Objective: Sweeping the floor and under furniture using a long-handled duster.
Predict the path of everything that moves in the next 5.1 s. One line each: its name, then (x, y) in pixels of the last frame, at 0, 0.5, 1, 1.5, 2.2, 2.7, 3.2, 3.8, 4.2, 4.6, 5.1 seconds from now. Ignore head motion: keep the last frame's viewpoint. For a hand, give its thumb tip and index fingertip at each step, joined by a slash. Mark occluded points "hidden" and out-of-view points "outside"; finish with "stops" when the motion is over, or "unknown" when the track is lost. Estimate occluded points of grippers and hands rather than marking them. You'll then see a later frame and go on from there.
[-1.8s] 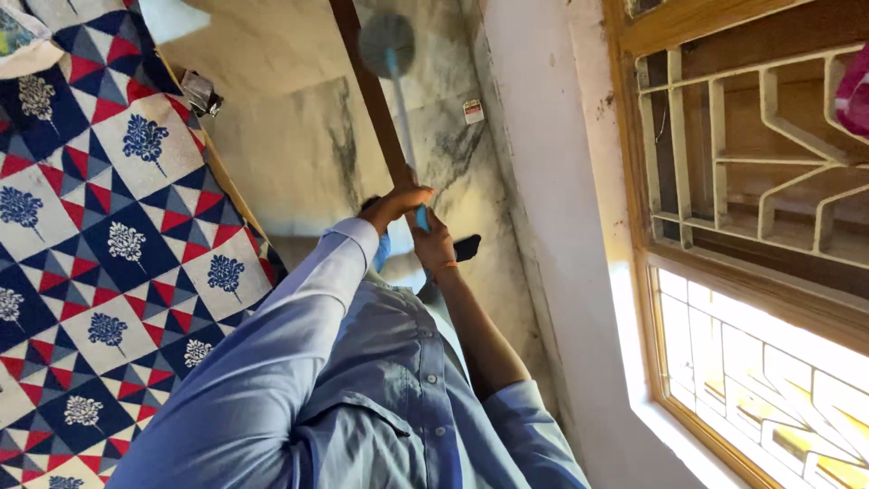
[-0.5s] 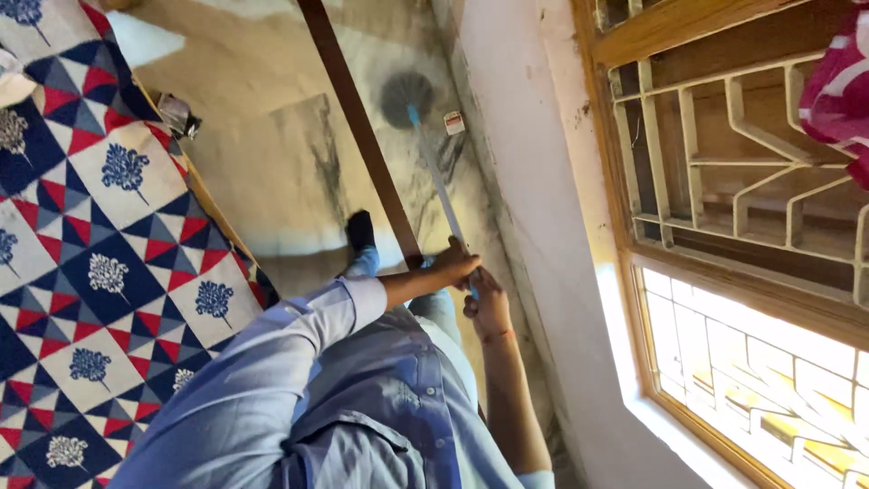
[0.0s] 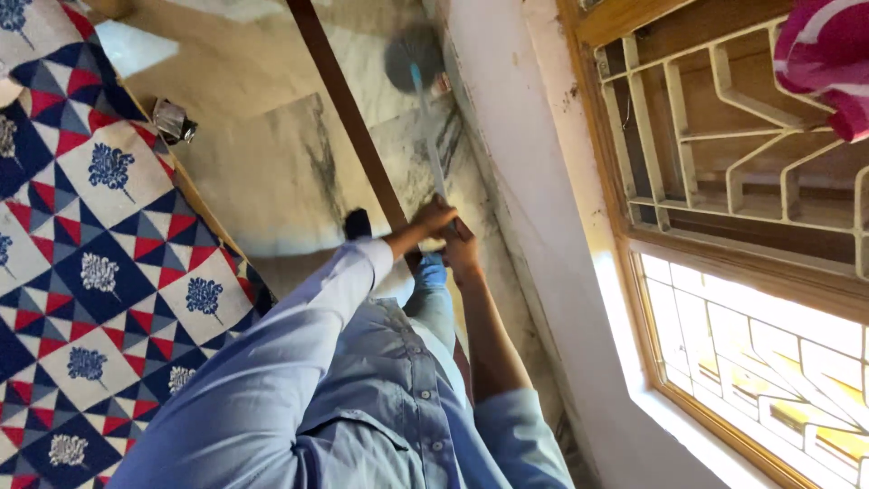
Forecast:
long-handled duster with round grey head: (430, 133) (445, 156) (335, 104) (274, 151) (213, 150) (253, 99) (236, 169) (307, 77) (387, 55) (345, 30) (405, 36)
crumpled silver and black wrapper: (172, 121) (172, 121) (172, 121) (172, 121) (172, 121) (172, 121) (172, 121) outside outside stops
left hand: (448, 234)/(453, 215) (470, 235)/(461, 231) (400, 180)/(401, 186) (363, 199)/(361, 211) (304, 180)/(302, 192) (346, 149)/(338, 152) (304, 174)/(310, 183) (368, 139)/(363, 152) (416, 130)/(421, 126) (394, 97)/(387, 103) (448, 118)/(448, 111)
right hand: (444, 225)/(438, 221) (457, 262)/(462, 243) (396, 220)/(405, 191) (359, 229)/(355, 202) (298, 218)/(288, 188) (344, 176)/(332, 142) (314, 190)/(288, 168) (350, 168)/(345, 129) (375, 133)/(386, 112) (384, 131)/(388, 89) (425, 124)/(434, 87)

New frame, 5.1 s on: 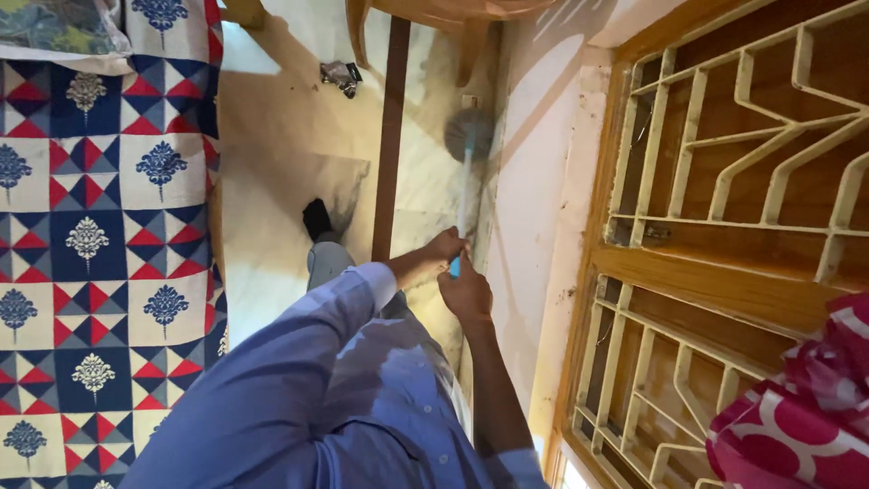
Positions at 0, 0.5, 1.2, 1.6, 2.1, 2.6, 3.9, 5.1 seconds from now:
long-handled duster with round grey head: (463, 190) (418, 172) (324, 150) (384, 155) (449, 162) (371, 159) (444, 161) (219, 136)
crumpled silver and black wrapper: (341, 76) (341, 76) (294, 60) (286, 51) stops
left hand: (465, 259)/(467, 253) (432, 225)/(426, 218) (347, 219)/(346, 200) (395, 201)/(400, 209) (447, 212)/(443, 210) (390, 208)/(386, 186) (454, 220)/(453, 219) (279, 168)/(285, 179)
right hand: (443, 275)/(465, 247) (412, 262)/(429, 223) (312, 232)/(335, 198) (347, 238)/(371, 215) (418, 244)/(440, 217) (371, 247)/(383, 212) (424, 245)/(447, 217) (228, 190)/(231, 151)

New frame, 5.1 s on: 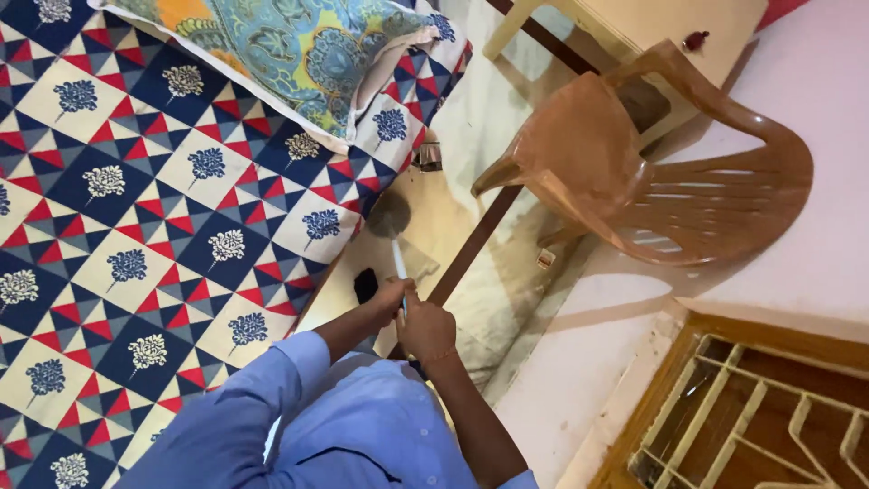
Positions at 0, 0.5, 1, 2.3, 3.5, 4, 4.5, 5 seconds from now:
long-handled duster with round grey head: (396, 251) (416, 182) (419, 218) (489, 136) (471, 106) (521, 90) (520, 128) (525, 149)
brown plastic armchair: (641, 174) (641, 174) (641, 174) (641, 174) (641, 174) (650, 161) (647, 179) (617, 259)
crumpled silver and black wrapper: (428, 156) (442, 105) (443, 84) (511, 49) (470, 60) stops
left hand: (413, 283)/(412, 293) (433, 222)/(430, 230) (434, 271)/(430, 276) (486, 194)/(482, 199) (462, 174)/(457, 180) (501, 169)/(498, 174) (485, 200)/(479, 204) (484, 214)/(479, 211)
right hand: (397, 311)/(411, 281) (408, 236)/(425, 218) (407, 280)/(421, 255) (487, 208)/(499, 189) (535, 201)/(542, 184) (552, 193)/(572, 172) (550, 194)/(558, 196) (509, 223)/(521, 227)

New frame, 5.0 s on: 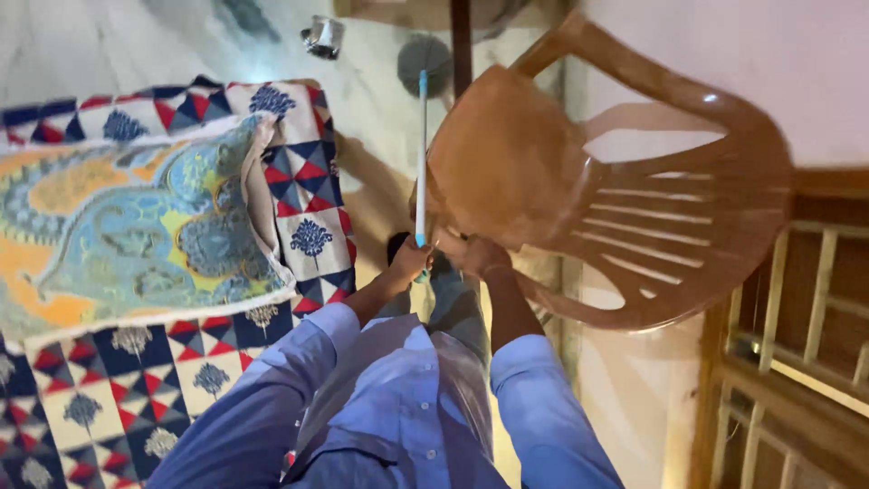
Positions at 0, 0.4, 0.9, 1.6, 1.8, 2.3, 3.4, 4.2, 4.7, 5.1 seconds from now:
long-handled duster with round grey head: (422, 152) (455, 218) (461, 249) (513, 295) (489, 306) (512, 326) (516, 250) (490, 178) (525, 200) (550, 176)
brown plastic armchair: (587, 183) (569, 324) (555, 446) (528, 458) stops
left hand: (432, 245)/(425, 245) (429, 302)/(427, 300) (428, 317)/(422, 322) (450, 348)/(447, 339) (425, 348)/(422, 339) (454, 363)/(445, 366) (485, 279)/(480, 285) (481, 277)/(473, 267) (505, 268)/(497, 274) (543, 259)/(548, 253)
right hand: (454, 260)/(470, 245) (441, 353)/(463, 350) (447, 417)/(464, 421) (486, 394)/(518, 388) (473, 346)/(487, 336) (466, 336)/(471, 332) (489, 249)/(484, 253) (466, 218)/(467, 217) (500, 222)/(504, 229) (530, 212)/(534, 216)

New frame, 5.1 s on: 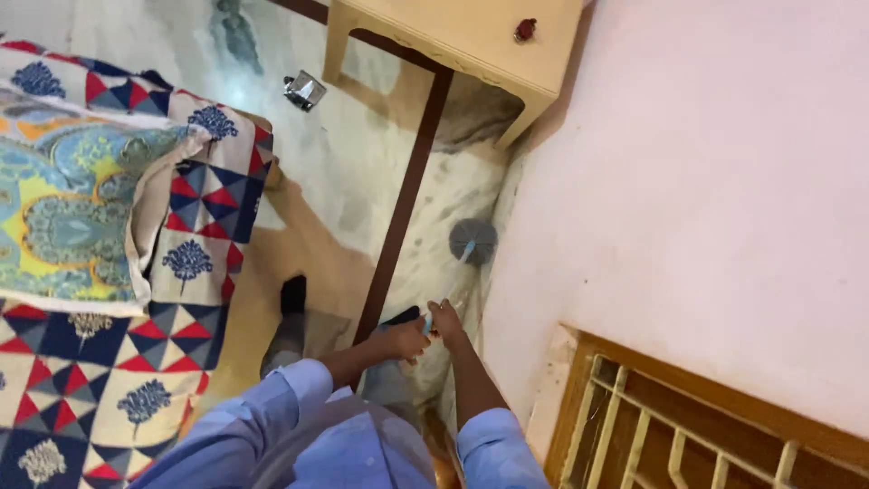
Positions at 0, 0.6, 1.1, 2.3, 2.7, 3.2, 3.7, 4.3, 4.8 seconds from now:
long-handled duster with round grey head: (455, 276) (425, 231) (415, 277) (440, 275) (429, 245) (382, 208) (389, 229) (444, 223) (480, 202)
left hand: (424, 348)/(431, 343) (413, 331)/(405, 328) (404, 347)/(402, 343) (463, 288)/(460, 292) (445, 259)/(443, 263) (417, 250)/(412, 256) (414, 254)/(412, 260) (464, 260)/(449, 253) (487, 267)/(462, 232)
right hand: (428, 301)/(432, 306) (402, 275)/(407, 266) (399, 291)/(400, 297) (489, 319)/(475, 294) (459, 295)/(450, 273) (446, 293)/(424, 265) (444, 310)/(435, 283) (466, 304)/(463, 288) (490, 314)/(512, 283)

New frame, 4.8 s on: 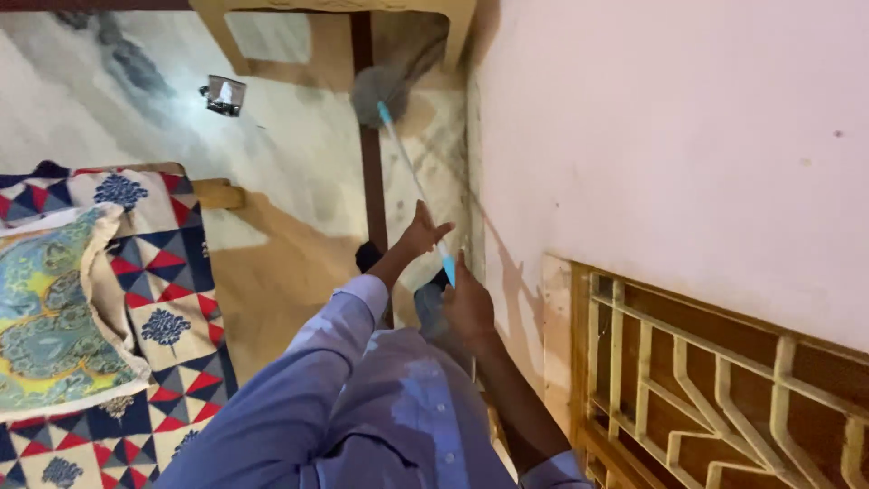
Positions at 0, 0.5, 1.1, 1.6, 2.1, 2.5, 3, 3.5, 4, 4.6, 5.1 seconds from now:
long-handled duster with round grey head: (411, 174) (404, 151) (425, 157) (374, 152) (428, 128) (388, 121) (333, 164) (323, 184) (205, 159) (319, 58) (302, 75)
small white and red matchbox: hidden (350, 93) (225, 128) stops
left hand: (449, 231)/(414, 203) (428, 205)/(418, 200) (448, 208)/(438, 209) (426, 199)/(395, 195) (461, 168)/(451, 174) (438, 163)/(430, 168) (388, 160)/(391, 166) (384, 186)/(386, 190) (278, 167)/(286, 161) (377, 60)/(385, 78) (369, 102)/(366, 108)
right hand: (448, 294)/(462, 254) (422, 242)/(425, 216) (428, 249)/(435, 224) (435, 235)/(429, 210) (459, 211)/(447, 205) (446, 214)/(438, 213) (443, 217)/(431, 218) (416, 233)/(409, 234) (353, 183)/(349, 186) (406, 106)/(396, 113) (366, 115)/(346, 106)

